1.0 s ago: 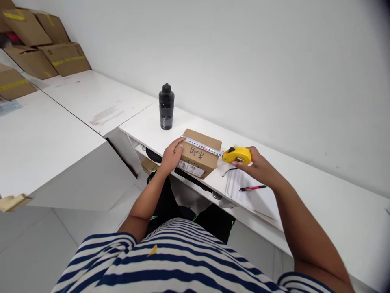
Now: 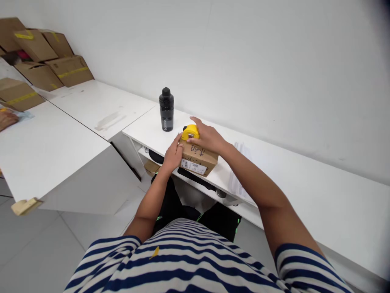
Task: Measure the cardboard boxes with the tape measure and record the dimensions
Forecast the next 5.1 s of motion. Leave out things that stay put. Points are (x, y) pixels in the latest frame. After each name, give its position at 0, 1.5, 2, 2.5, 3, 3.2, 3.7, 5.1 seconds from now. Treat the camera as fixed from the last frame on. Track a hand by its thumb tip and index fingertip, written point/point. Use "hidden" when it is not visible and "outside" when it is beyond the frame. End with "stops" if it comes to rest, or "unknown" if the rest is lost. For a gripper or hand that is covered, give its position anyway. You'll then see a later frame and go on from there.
small cardboard box with yellow tape: (199, 157) (200, 146) stops
yellow tape measure: (190, 133) (237, 198) (239, 199) (238, 202) (238, 200) (235, 199) (236, 199) (225, 197)
red and black pen: hidden (288, 190) (290, 193) (285, 194) (285, 193) (284, 192) (284, 192) (242, 175)
left hand: (182, 145)/(181, 133) (238, 208)/(245, 193) (240, 208)/(244, 192) (241, 209)/(244, 193) (240, 208)/(244, 192) (239, 208)/(244, 192) (237, 208)/(243, 192) (235, 211)/(234, 181)
right hand: (188, 140)/(188, 120) (270, 177)/(262, 184) (262, 179)/(261, 190) (258, 181)/(261, 192) (259, 180)/(261, 192) (261, 179)/(262, 192) (261, 179)/(264, 192) (248, 184)/(248, 170)

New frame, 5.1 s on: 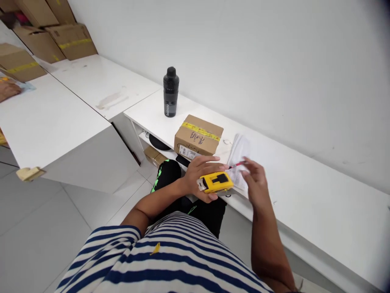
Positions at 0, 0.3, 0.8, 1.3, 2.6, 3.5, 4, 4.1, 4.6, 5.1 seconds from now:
yellow tape measure: (216, 181) (225, 160) (238, 150) (236, 139) (189, 150) stops
red and black pen: (236, 164) (235, 163) (234, 160) (232, 157) stops
left hand: (223, 195)/(226, 168) (217, 165)/(214, 146) (183, 123)/(176, 130) (187, 122)/(182, 119) unknown
right hand: (240, 173)/(243, 160) (216, 166)/(224, 154) (230, 156)/(242, 138) (233, 144)/(240, 131) (180, 148)/(185, 142) (181, 144)/(186, 138) (181, 146)/(185, 140) stops

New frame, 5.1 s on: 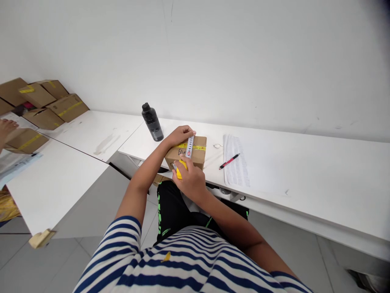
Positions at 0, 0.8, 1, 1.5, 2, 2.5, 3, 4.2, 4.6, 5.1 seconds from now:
small cardboard box with yellow tape: (188, 152) (188, 152) (188, 152) (186, 147) (176, 152) (177, 157) (181, 160) (182, 165) (185, 161) (189, 158)
yellow tape measure: (181, 169) (186, 168) (188, 166) (213, 155) (216, 139) (163, 138) (166, 139) (181, 144) (203, 155) (212, 167)
left hand: (196, 133)/(193, 136) (194, 128)/(187, 136) (191, 129)/(186, 136) (202, 150)/(200, 143) (174, 169)/(158, 150) (162, 151)/(158, 144) (164, 152)/(165, 145) (169, 153)/(172, 144) (179, 150)/(173, 149) (180, 148)/(173, 147)
right hand: (175, 169)/(175, 163) (181, 167)/(179, 162) (182, 166)/(183, 156) (204, 159)/(220, 147) (209, 139)/(220, 132) (160, 143)/(158, 135) (164, 145)/(161, 137) (178, 149)/(181, 141) (200, 159)/(202, 151) (208, 170)/(210, 161)

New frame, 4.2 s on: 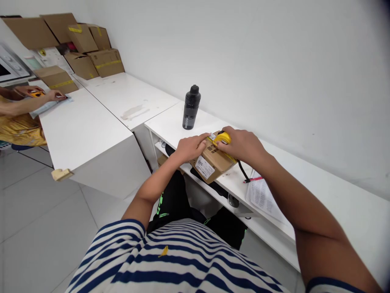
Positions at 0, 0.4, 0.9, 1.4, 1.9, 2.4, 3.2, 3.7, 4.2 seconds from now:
small cardboard box with yellow tape: (211, 160) (217, 158) (222, 156) (222, 156) (217, 156) (215, 161) (230, 148) stops
yellow tape measure: (222, 139) (245, 159) (245, 174) (257, 177) (244, 153) (223, 137) (255, 180) (261, 229) (265, 236)
left hand: (205, 143)/(209, 135) (218, 144)/(208, 140) (219, 142)/(209, 139) (219, 141)/(209, 140) (217, 141)/(209, 140) (210, 141)/(209, 140) (241, 191)/(243, 161) (258, 218)/(262, 215) (251, 199)/(245, 198)
right hand: (218, 143)/(223, 136) (241, 162)/(243, 155) (240, 176)/(243, 168) (253, 178)/(255, 171) (239, 154)/(242, 145) (221, 139)/(223, 132) (260, 179)/(265, 162) (274, 224)/(261, 217) (271, 229)/(263, 221)

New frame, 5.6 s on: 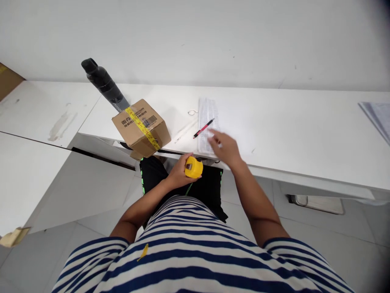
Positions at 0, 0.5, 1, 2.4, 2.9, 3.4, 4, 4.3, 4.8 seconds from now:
yellow tape measure: (194, 168) (207, 170) (209, 170) stops
red and black pen: (204, 128) (227, 126) (237, 145) stops
left hand: (199, 178)/(193, 154) (206, 172)/(211, 159) stops
right hand: (206, 141)/(204, 131) (220, 123)/(219, 123) (217, 139)/(221, 150) (217, 140)/(222, 151) (215, 141)/(223, 152) (218, 140)/(221, 151) (217, 141)/(224, 152) stops

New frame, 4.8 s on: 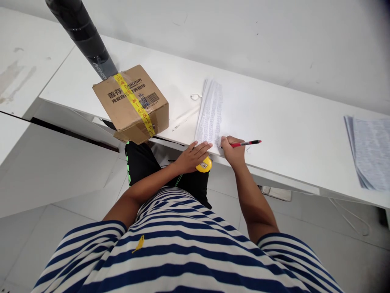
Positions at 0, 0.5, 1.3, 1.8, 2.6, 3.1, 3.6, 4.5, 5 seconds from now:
yellow tape measure: (204, 164) (203, 164) (204, 164) (193, 182) (182, 166) (210, 180) (211, 181) (212, 185) hidden
red and black pen: (241, 144) (241, 142) (241, 144) (244, 151) (210, 121) stops
left hand: (200, 162)/(207, 154) (201, 162)/(207, 154) (199, 163)/(208, 155) (195, 198)/(200, 165) (188, 178)/(180, 153) (196, 176)/(201, 171) (185, 166)/(196, 165) (118, 157)/(126, 154) (45, 138)/(45, 136)
right hand: (221, 135)/(227, 148) (220, 136)/(233, 148) (222, 137)/(231, 149) (233, 132)/(224, 137) (175, 173)/(187, 154) (217, 173)/(208, 166) unknown

